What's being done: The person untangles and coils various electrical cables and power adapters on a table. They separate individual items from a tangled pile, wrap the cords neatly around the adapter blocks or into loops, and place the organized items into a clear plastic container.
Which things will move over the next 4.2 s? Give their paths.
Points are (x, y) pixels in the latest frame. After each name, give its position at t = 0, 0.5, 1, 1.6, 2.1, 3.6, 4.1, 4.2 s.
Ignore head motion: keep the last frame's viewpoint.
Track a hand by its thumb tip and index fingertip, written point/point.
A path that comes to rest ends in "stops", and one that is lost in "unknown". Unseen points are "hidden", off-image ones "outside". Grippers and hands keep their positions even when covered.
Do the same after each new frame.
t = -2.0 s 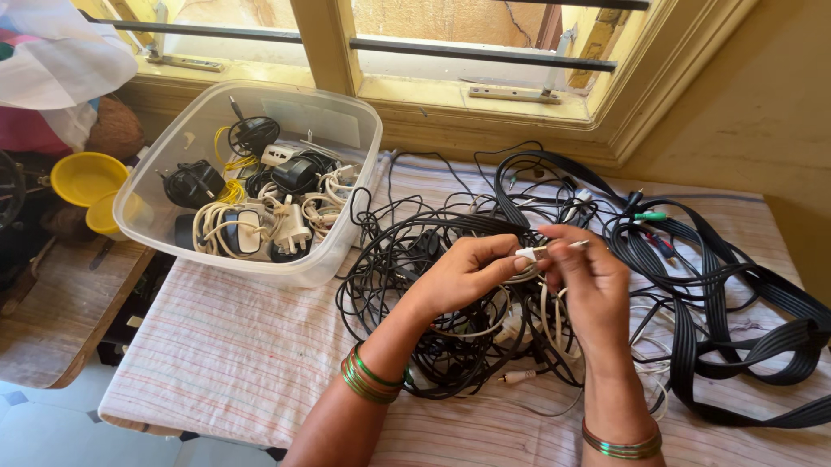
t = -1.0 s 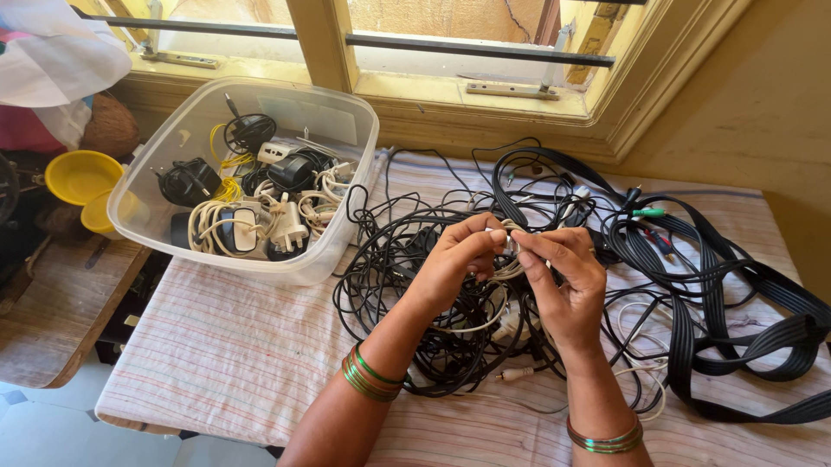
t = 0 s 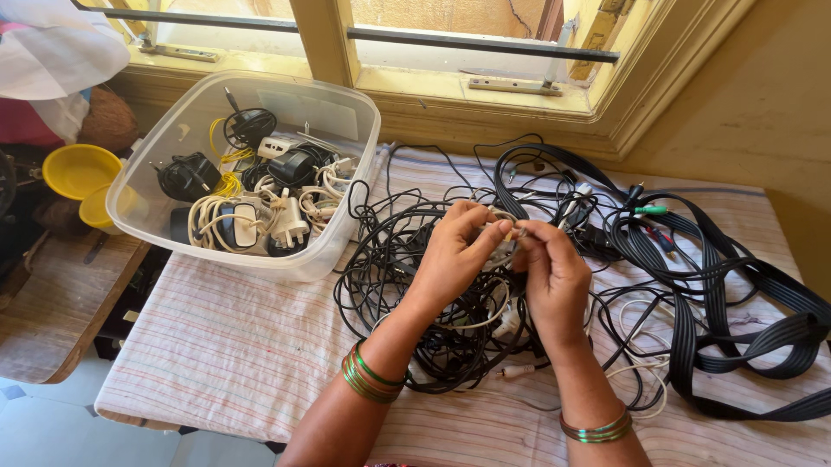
small coiled white USB cable: (501, 241) (493, 259) (490, 260) (490, 261) (488, 263) (496, 252) (527, 212) (514, 210)
left hand: (506, 226)/(502, 228) (500, 224)/(492, 234) (498, 230)/(486, 230) (499, 229)/(486, 228) (497, 230)/(485, 232) (499, 223)/(502, 223) (464, 203)/(459, 191) (470, 205)/(463, 206)
right hand: (526, 238)/(521, 224) (513, 244)/(519, 231) (508, 248)/(513, 239) (508, 251)/(510, 240) (506, 251)/(508, 240) (530, 249)/(534, 207) (540, 239)/(559, 208) (529, 236)/(545, 208)

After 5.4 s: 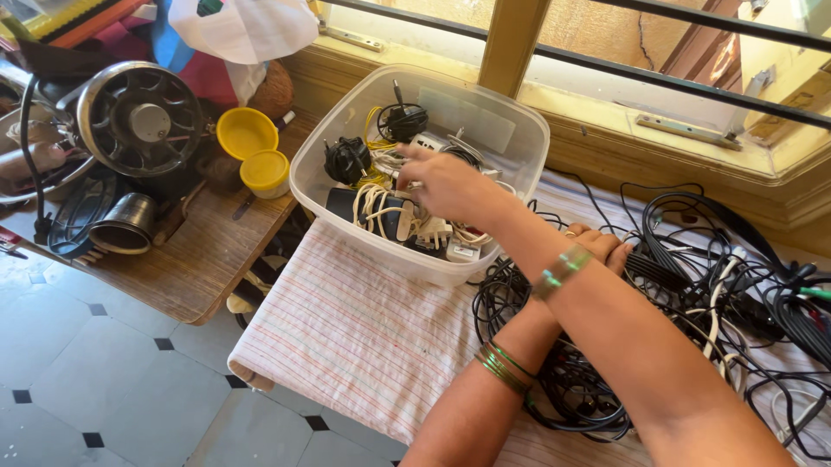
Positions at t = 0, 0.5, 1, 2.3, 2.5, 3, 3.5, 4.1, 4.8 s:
white power cord with three-pin plug: (714, 318) (714, 318) (714, 318) (714, 318) (714, 318) (714, 318) (764, 377) (819, 377) outside
flat black ribbon cable: (802, 275) (802, 275) outside outside outside outside outside stops
left hand: (629, 245)/(619, 251) (622, 251)/(608, 252) (644, 268)/(629, 263) (640, 236)/(624, 230) (632, 232)/(615, 228) (635, 255)/(663, 242) (673, 336)/(681, 335) (684, 327)/(656, 321) (723, 337)/(732, 327)
right hand: (418, 194)/(402, 189) (718, 259)/(716, 248) (724, 293)/(719, 282) (667, 308)/(669, 294) (684, 307)/(688, 295) (720, 312)/(722, 308) (737, 317)/(732, 312) (744, 315)/(743, 313) outside

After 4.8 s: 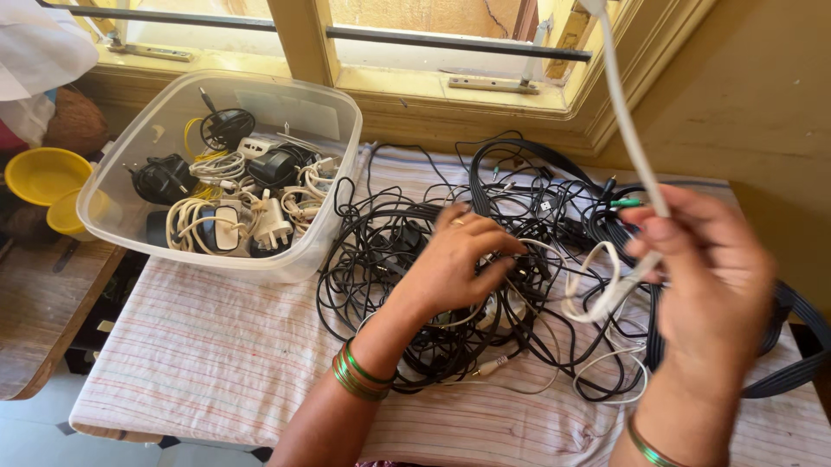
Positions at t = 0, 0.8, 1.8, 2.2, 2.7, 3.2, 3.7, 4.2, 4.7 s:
white power cord with three-pin plug: (632, 253) (472, 214) (480, 231) (461, 234) (409, 204) (381, 174) (373, 163) (396, 170) (492, 229)
left hand: (512, 264)/(518, 253) (461, 196)/(489, 203) (466, 211)/(503, 198) (452, 209)/(493, 191) (386, 184)/(415, 147) (356, 175)/(363, 137) (355, 174)/(359, 150) (364, 176)/(376, 156) (419, 179)/(438, 174)
right hand: (659, 220)/(664, 197) (521, 261)/(531, 218) (520, 244)/(505, 224) (529, 232)/(519, 221) (561, 240)/(549, 211) (504, 259)/(510, 232) (545, 248)/(532, 235) (532, 209)/(529, 216) (761, 109)/(753, 84)

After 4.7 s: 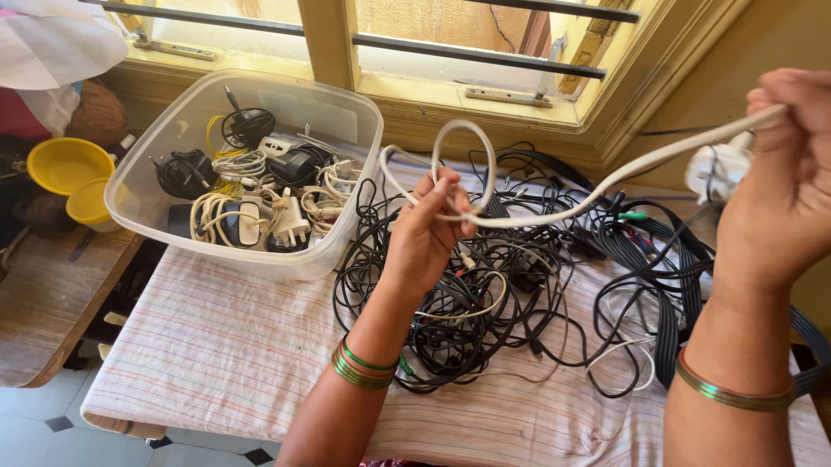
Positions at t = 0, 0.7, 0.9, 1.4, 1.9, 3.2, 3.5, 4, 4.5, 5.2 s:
white power cord with three-pin plug: (545, 214) (623, 243) (633, 253) (574, 258) (512, 219) (491, 230) (530, 248) (518, 222) (487, 211) (532, 257)
left hand: (438, 181)/(456, 177) (511, 264)/(484, 307) (489, 244)/(477, 281) (530, 261)/(535, 208) (462, 189)/(469, 170) (458, 196)/(489, 184) (519, 236)/(526, 231) (498, 214)/(498, 207) (459, 193)/(473, 186) (517, 241)/(526, 239)
right hand: (768, 126)/(760, 103) (809, 99)/(789, 93) (814, 112)/(775, 107) (765, 216)/(698, 219) (556, 242)/(555, 225) (525, 246)/(521, 227) (561, 224)/(568, 213) (555, 223)/(567, 217) (484, 281)/(483, 255) (587, 233)/(595, 223)

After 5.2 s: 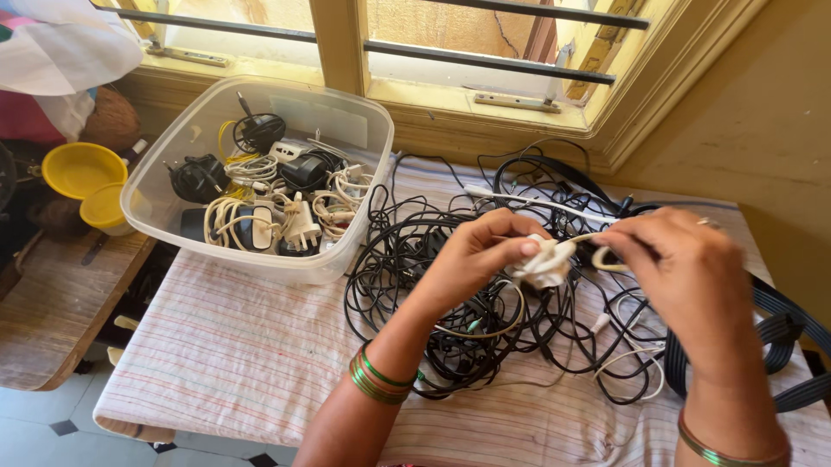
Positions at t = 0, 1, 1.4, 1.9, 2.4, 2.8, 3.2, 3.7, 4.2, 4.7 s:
white power cord with three-pin plug: (547, 259) (527, 231) (534, 238) (499, 224) (425, 194) (483, 208) (502, 224) (511, 244) (542, 259) (512, 228)
left hand: (532, 244)/(540, 242) (515, 222)/(509, 209) (513, 213)/(525, 216) (497, 206)/(501, 183) (376, 183)/(397, 156) (459, 182)/(479, 165) (510, 212)/(495, 180) (502, 218)/(531, 193) (546, 246)/(552, 225) (498, 211)/(509, 195)
right hand: (603, 235)/(610, 226) (504, 298)/(508, 286) (511, 281)/(518, 277) (515, 297)/(511, 278) (706, 270)/(719, 262) unknown

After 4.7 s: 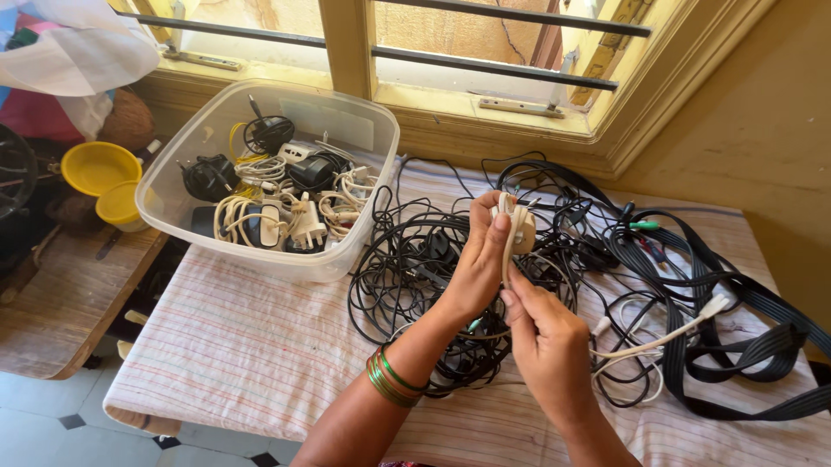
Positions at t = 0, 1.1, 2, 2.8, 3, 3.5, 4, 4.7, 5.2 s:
white power cord with three-pin plug: (514, 232) (537, 249) (532, 245) (537, 253) (532, 250) (564, 290) (536, 254) (558, 255) (516, 236)
left hand: (500, 216)/(512, 201) (540, 238)/(535, 221) (520, 228)/(535, 219) (540, 245)/(541, 226) (524, 230)/(541, 218) (579, 327)/(572, 277) (548, 271)/(525, 227) (563, 276)/(568, 239) (504, 211)/(523, 228)
right hand: (508, 296)/(510, 267) (517, 307)/(517, 310) (548, 311)/(541, 314) (545, 304)/(542, 298) (554, 303)/(551, 295) (605, 260)/(609, 251) (540, 293)/(539, 271) (570, 286)/(576, 258) (557, 299)/(552, 277)

